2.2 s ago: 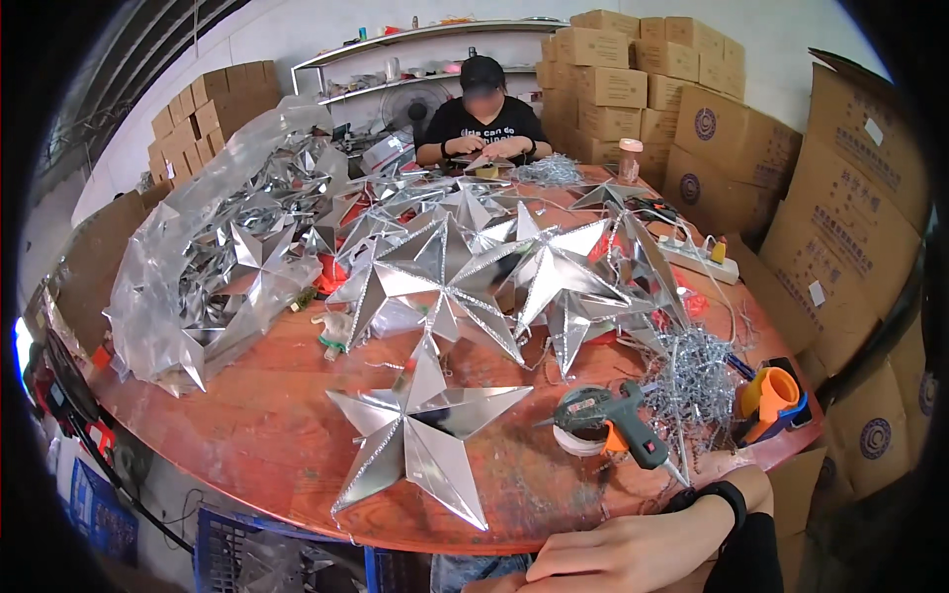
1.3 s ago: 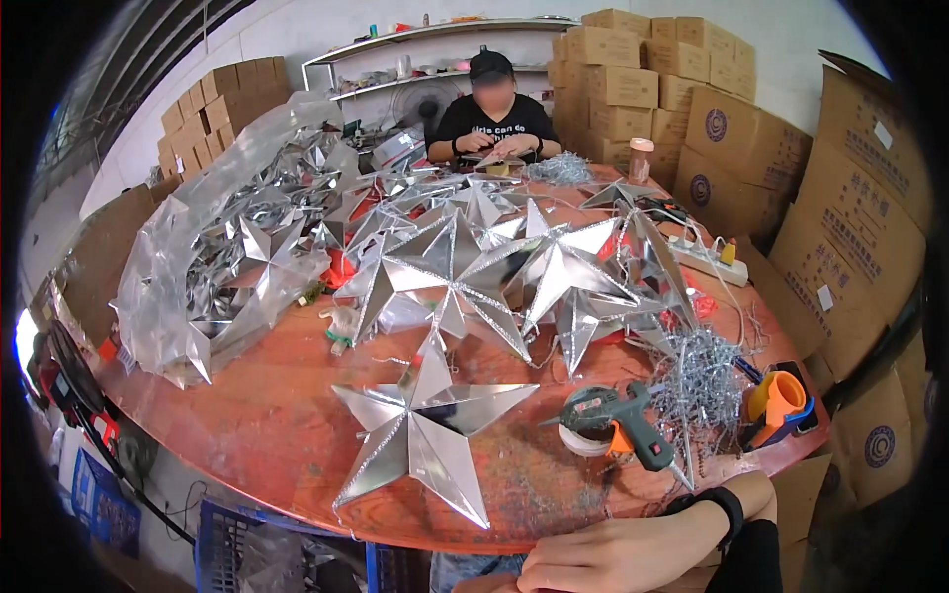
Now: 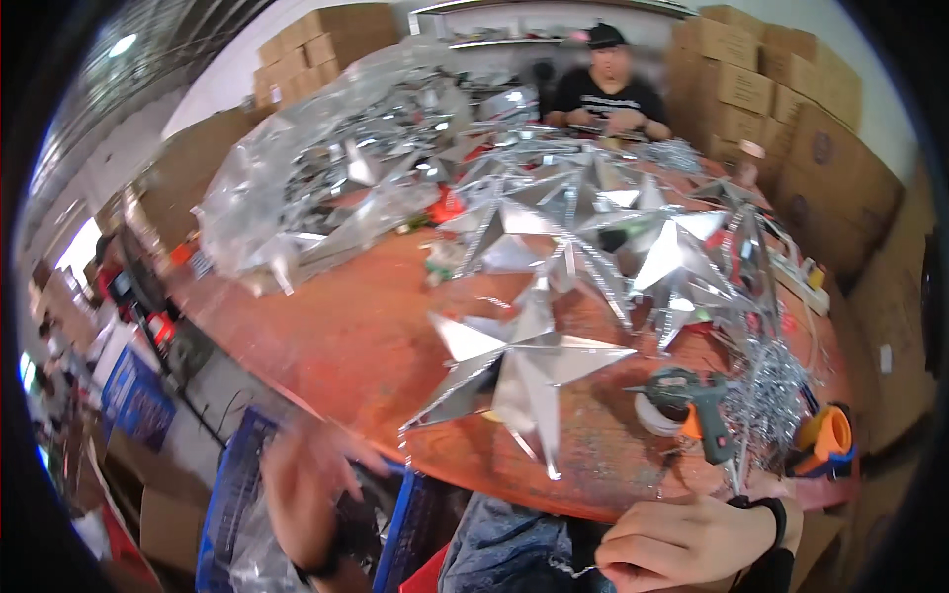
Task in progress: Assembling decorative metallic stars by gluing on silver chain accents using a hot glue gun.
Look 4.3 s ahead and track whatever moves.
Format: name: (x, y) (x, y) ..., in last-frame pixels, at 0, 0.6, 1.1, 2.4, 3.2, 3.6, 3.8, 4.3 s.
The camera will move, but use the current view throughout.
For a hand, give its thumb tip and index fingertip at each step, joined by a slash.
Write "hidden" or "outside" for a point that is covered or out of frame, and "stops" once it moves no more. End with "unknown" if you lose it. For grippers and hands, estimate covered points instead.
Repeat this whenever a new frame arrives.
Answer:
silver chain strand: (575, 571) (573, 551) (571, 537) (562, 549) (566, 507) (545, 445) stops
left hand: (317, 447)/(339, 413) (562, 556)/(562, 546) (565, 540)/(562, 534) (553, 553)/(549, 544) (547, 558)/(550, 563) (556, 570)/(558, 559) (562, 577)/(568, 560) (570, 571)/(586, 552)
right hand: (617, 568)/(614, 558) (592, 554)/(575, 543) (585, 551)/(578, 523) (587, 560)/(573, 540) (592, 467)/(588, 456) (537, 370)/(542, 354) (526, 370)/(528, 352) (522, 364)/(526, 349)

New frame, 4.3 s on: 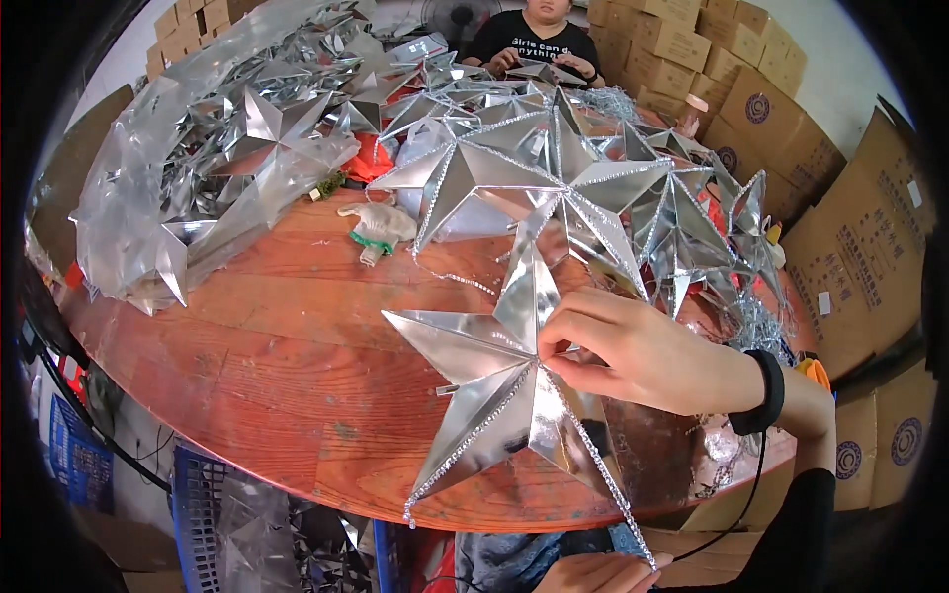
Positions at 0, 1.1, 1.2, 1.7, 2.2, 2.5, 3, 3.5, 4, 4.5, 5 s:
green hot glue gun: (709, 366) (709, 366) (709, 366) (709, 366) (709, 366) (709, 366) (709, 366) (701, 367) (792, 342) (672, 357) (658, 358)
silver chain strand: (599, 463) (601, 460) (601, 460) (596, 452) (593, 453) (594, 452) (566, 448) (511, 447) stops
left hand: (644, 577)/(663, 557) (653, 562)/(660, 549) (651, 563)/(658, 553) (628, 550)/(638, 543) (625, 542)/(633, 535) (630, 532)/(635, 522) (540, 568)/(542, 552) (536, 507)/(533, 517) (563, 487)/(545, 481) (382, 473)/(383, 461) (384, 468)/(390, 463)
right hand: (561, 374)/(563, 354) (592, 395)/(569, 369) (593, 397)/(572, 368) (584, 391)/(581, 372) (580, 390)/(563, 367) (582, 388)/(569, 364) (739, 364)/(738, 360) (730, 388)/(732, 384) (790, 392)/(780, 377) (675, 409)/(663, 365) (655, 409)/(652, 360)

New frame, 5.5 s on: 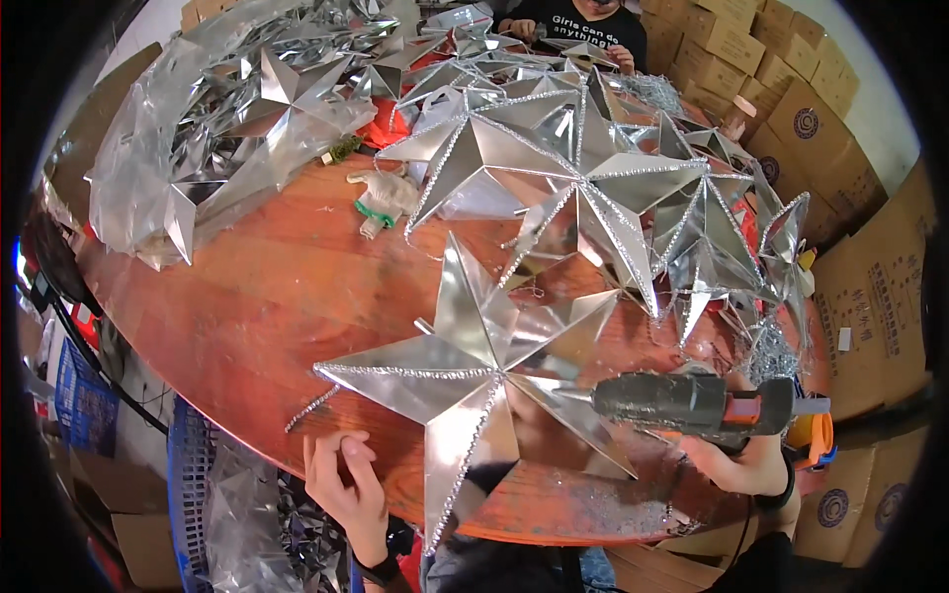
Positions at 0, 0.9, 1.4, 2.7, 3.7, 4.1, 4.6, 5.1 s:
green hot glue gun: (694, 405) (687, 431) (716, 477) (720, 412) (709, 402) stops
silver chain strand: hidden hidden hidden hidden (787, 397) (838, 385) (880, 354) hidden
left hand: (350, 443)/(360, 442) (327, 439)/(339, 440) (321, 432)/(330, 434) (304, 429)/(311, 426) (293, 500)/(316, 481) (377, 543)/(312, 482) (474, 556)/(354, 518) (306, 556)/(275, 523)
right hand: (677, 459)/(688, 392) (680, 479)/(685, 438) (705, 514)/(720, 465) (718, 442)/(730, 420) (798, 401)/(800, 397) (859, 369)/(862, 356) (909, 323)/(910, 309) unknown

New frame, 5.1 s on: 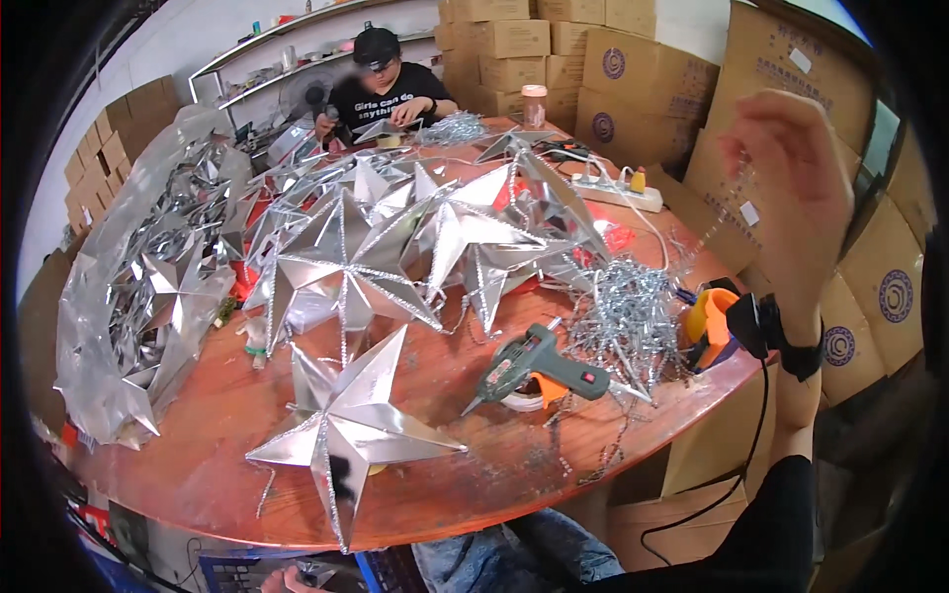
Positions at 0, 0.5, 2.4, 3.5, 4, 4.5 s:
silver chain strand: (718, 219) (520, 528) (473, 545) (488, 546) (426, 480) (409, 474)
left hand: outside/(267, 581) outside (369, 556)/(305, 531) (504, 552)/(493, 544) (522, 571)/(513, 565) (534, 562)/(527, 550)
right hand: (740, 124)/(732, 95) (541, 497)/(537, 462) (511, 529)/(491, 520) (510, 534)/(484, 528) (379, 413)/(366, 403) (353, 415)/(344, 402)

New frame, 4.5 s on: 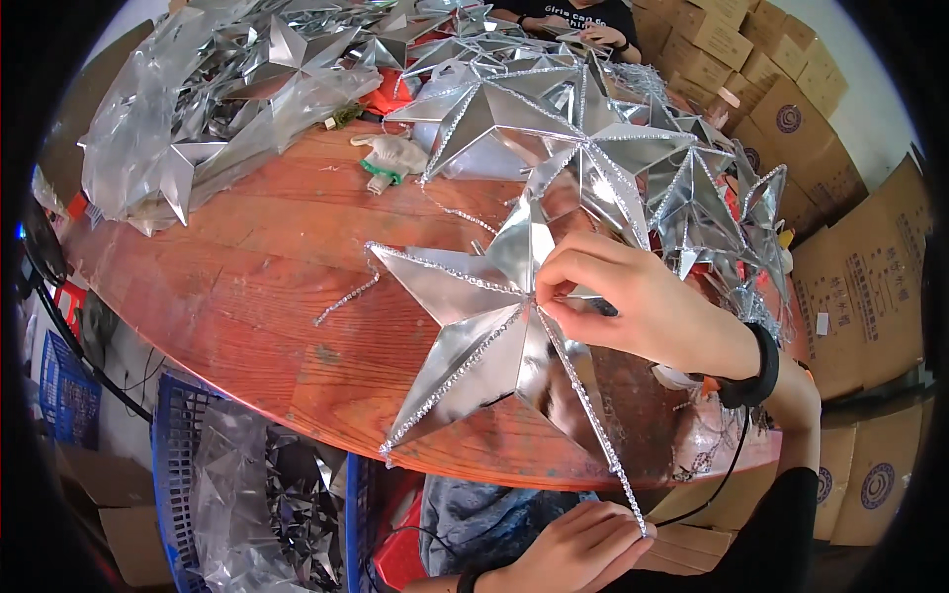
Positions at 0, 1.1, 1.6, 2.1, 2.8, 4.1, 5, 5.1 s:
silver metallic star: (528, 299) (528, 299) (528, 299) (528, 299) (528, 299) (528, 299) (476, 297) (466, 293)
green hot glue gun: (720, 355) (720, 355) (720, 355) (720, 355) (720, 355) (720, 355) (739, 358) (736, 360)
silver chain strand: (590, 415) (596, 414) (593, 413) (586, 413) (576, 409) (478, 391) stops
left hand: (645, 547)/(648, 533) (649, 539)/(668, 513) (639, 533)/(647, 521) (615, 529)/(625, 524) (622, 521)/(623, 513) (466, 535)/(470, 500) (368, 412)/(348, 375) (350, 391)/(330, 349)
right hand: (558, 316)/(558, 296) (574, 329)/(560, 307) (571, 339)/(556, 309) (572, 336)/(558, 310) (562, 328)/(549, 304) (731, 405)/(735, 371) (746, 404)/(755, 352) (744, 406)/(752, 356)

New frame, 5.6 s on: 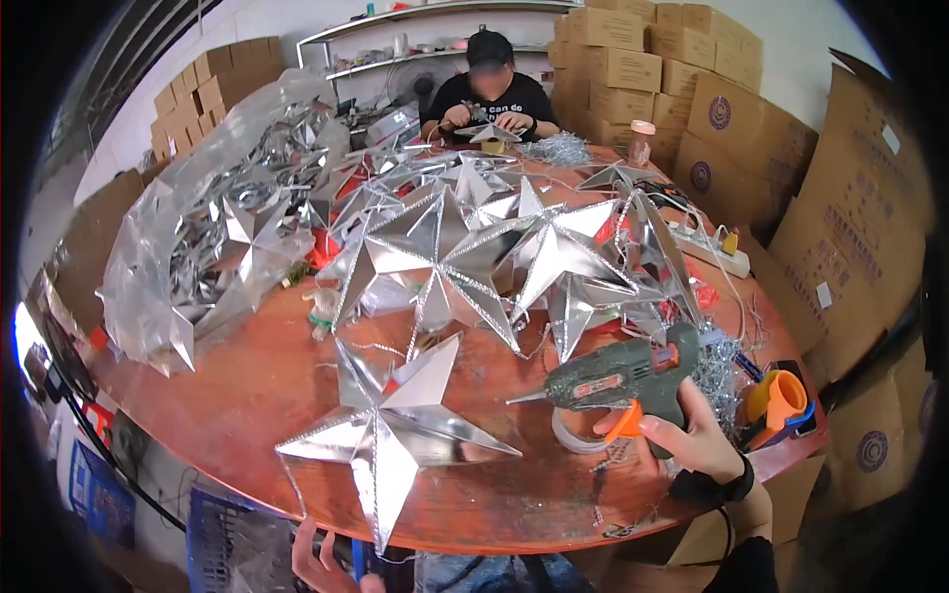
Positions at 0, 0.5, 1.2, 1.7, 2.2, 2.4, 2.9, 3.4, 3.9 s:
silver metallic star: (375, 409) (374, 411) (395, 404) (409, 410) (418, 414) (417, 416) (408, 409) (407, 409) (403, 400)
green hot glue gun: (626, 377) (632, 379) (606, 402) (508, 384) (510, 385) (510, 389) (563, 433) (574, 438) (621, 473)
left hand: (369, 569)/(314, 532) (401, 532)/(355, 513) (379, 525)/(345, 495) (350, 518)/(341, 510) (350, 517)/(348, 512) (346, 518)/(346, 513) (348, 517)/(339, 513) (345, 516)/(340, 510) (342, 509)/(331, 500)
right hand: (638, 424)/(642, 401) (639, 429)/(649, 408) (616, 456)/(612, 405) (517, 431)/(518, 395) (523, 430)/(524, 394) (538, 431)/(519, 384) (576, 483)/(580, 434) (587, 487)/(591, 435) (635, 522)/(645, 459)

